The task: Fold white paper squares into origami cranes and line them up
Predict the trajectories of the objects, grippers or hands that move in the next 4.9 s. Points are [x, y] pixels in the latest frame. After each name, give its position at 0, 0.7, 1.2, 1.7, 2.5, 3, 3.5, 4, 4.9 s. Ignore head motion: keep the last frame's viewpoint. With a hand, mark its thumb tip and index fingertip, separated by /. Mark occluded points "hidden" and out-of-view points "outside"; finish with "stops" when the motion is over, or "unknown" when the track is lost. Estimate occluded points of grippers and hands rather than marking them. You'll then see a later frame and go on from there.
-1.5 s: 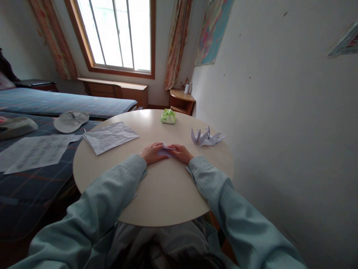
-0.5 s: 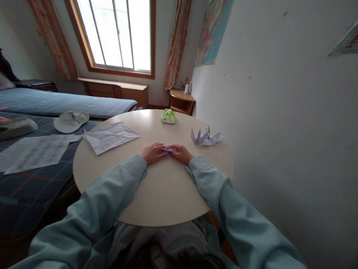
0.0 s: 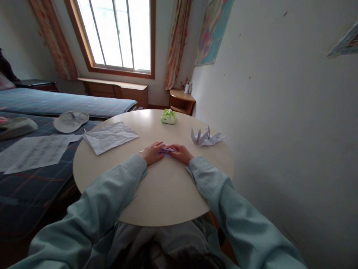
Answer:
left hand: [162, 154]/[167, 147] [162, 153]/[168, 147] [157, 145]/[163, 141] [163, 146]/[167, 142] [158, 140]/[162, 141] [157, 141]/[160, 139] [158, 143]/[158, 142] stops
right hand: [169, 152]/[166, 149] [170, 151]/[167, 147] [170, 147]/[171, 139] [171, 148]/[168, 144] [171, 149]/[168, 140] [172, 144]/[170, 142] [174, 143]/[171, 140] [174, 143]/[171, 139] [176, 143]/[175, 142]

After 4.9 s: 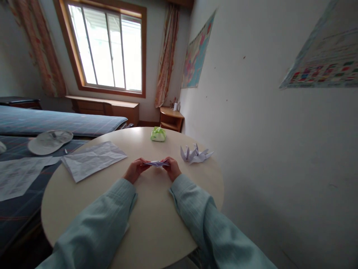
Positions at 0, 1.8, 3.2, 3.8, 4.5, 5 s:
left hand: [145, 164]/[146, 163] [143, 163]/[144, 162] [142, 158]/[143, 158] [147, 160]/[143, 150] [149, 166]/[141, 150] [147, 164]/[139, 150]
right hand: [166, 162]/[165, 161] [167, 159]/[165, 161] [167, 156]/[166, 160] [167, 156]/[166, 159] [155, 166]/[159, 154] [154, 168]/[157, 154]

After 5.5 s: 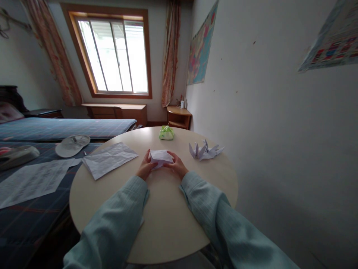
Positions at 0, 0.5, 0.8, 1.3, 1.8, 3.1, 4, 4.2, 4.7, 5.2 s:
left hand: [158, 164]/[149, 149] [160, 165]/[152, 149] [159, 163]/[157, 149] [169, 168]/[171, 165] [168, 171]/[169, 162] [167, 170]/[164, 154] [162, 167]/[164, 155] [162, 168]/[164, 156] [163, 167]/[163, 154] [162, 167]/[162, 153]
right hand: [163, 165]/[166, 152] [169, 158]/[168, 152] [173, 161]/[169, 153] [175, 163]/[168, 155] [173, 161]/[172, 157] [170, 156]/[170, 162] [166, 158]/[169, 162] stops

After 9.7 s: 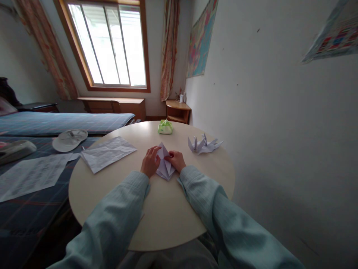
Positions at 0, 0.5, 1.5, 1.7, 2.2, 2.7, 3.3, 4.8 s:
left hand: [157, 157]/[162, 148] [156, 156]/[158, 148] [156, 159]/[154, 160] [157, 160]/[154, 160] [159, 160]/[158, 159] [159, 159]/[156, 159] [161, 161]/[159, 158] [165, 164]/[163, 158]
right hand: [165, 157]/[166, 158] [167, 156]/[167, 156] [164, 159]/[164, 158] [164, 159]/[164, 157] [166, 158]/[165, 156] [169, 154]/[170, 152] [172, 153]/[173, 152] [172, 156]/[172, 152]

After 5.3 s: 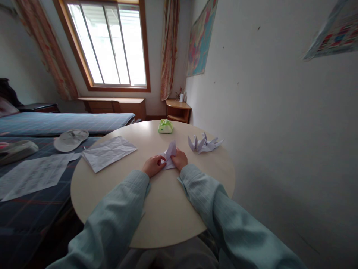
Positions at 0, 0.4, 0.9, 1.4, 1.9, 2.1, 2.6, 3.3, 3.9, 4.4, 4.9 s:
partly folded white origami paper: [169, 157] [168, 158] [168, 158] [167, 158] [162, 162] [162, 163] [163, 164] [164, 167] [166, 169] stops
left hand: [165, 163]/[166, 162] [163, 161]/[165, 162] [163, 162]/[165, 163] [161, 160]/[163, 159] [160, 160]/[159, 155] [160, 160]/[159, 157] [161, 160]/[159, 159] [160, 161]/[166, 159] [160, 161]/[168, 162] stops
right hand: [172, 156]/[172, 152] [168, 156]/[171, 152] [166, 156]/[170, 150] [166, 159]/[169, 152] [162, 164]/[163, 156] [162, 163]/[162, 155] [166, 159]/[163, 155] [167, 157]/[166, 154] [170, 157]/[164, 156] [170, 156]/[167, 154] [169, 157]/[169, 151]

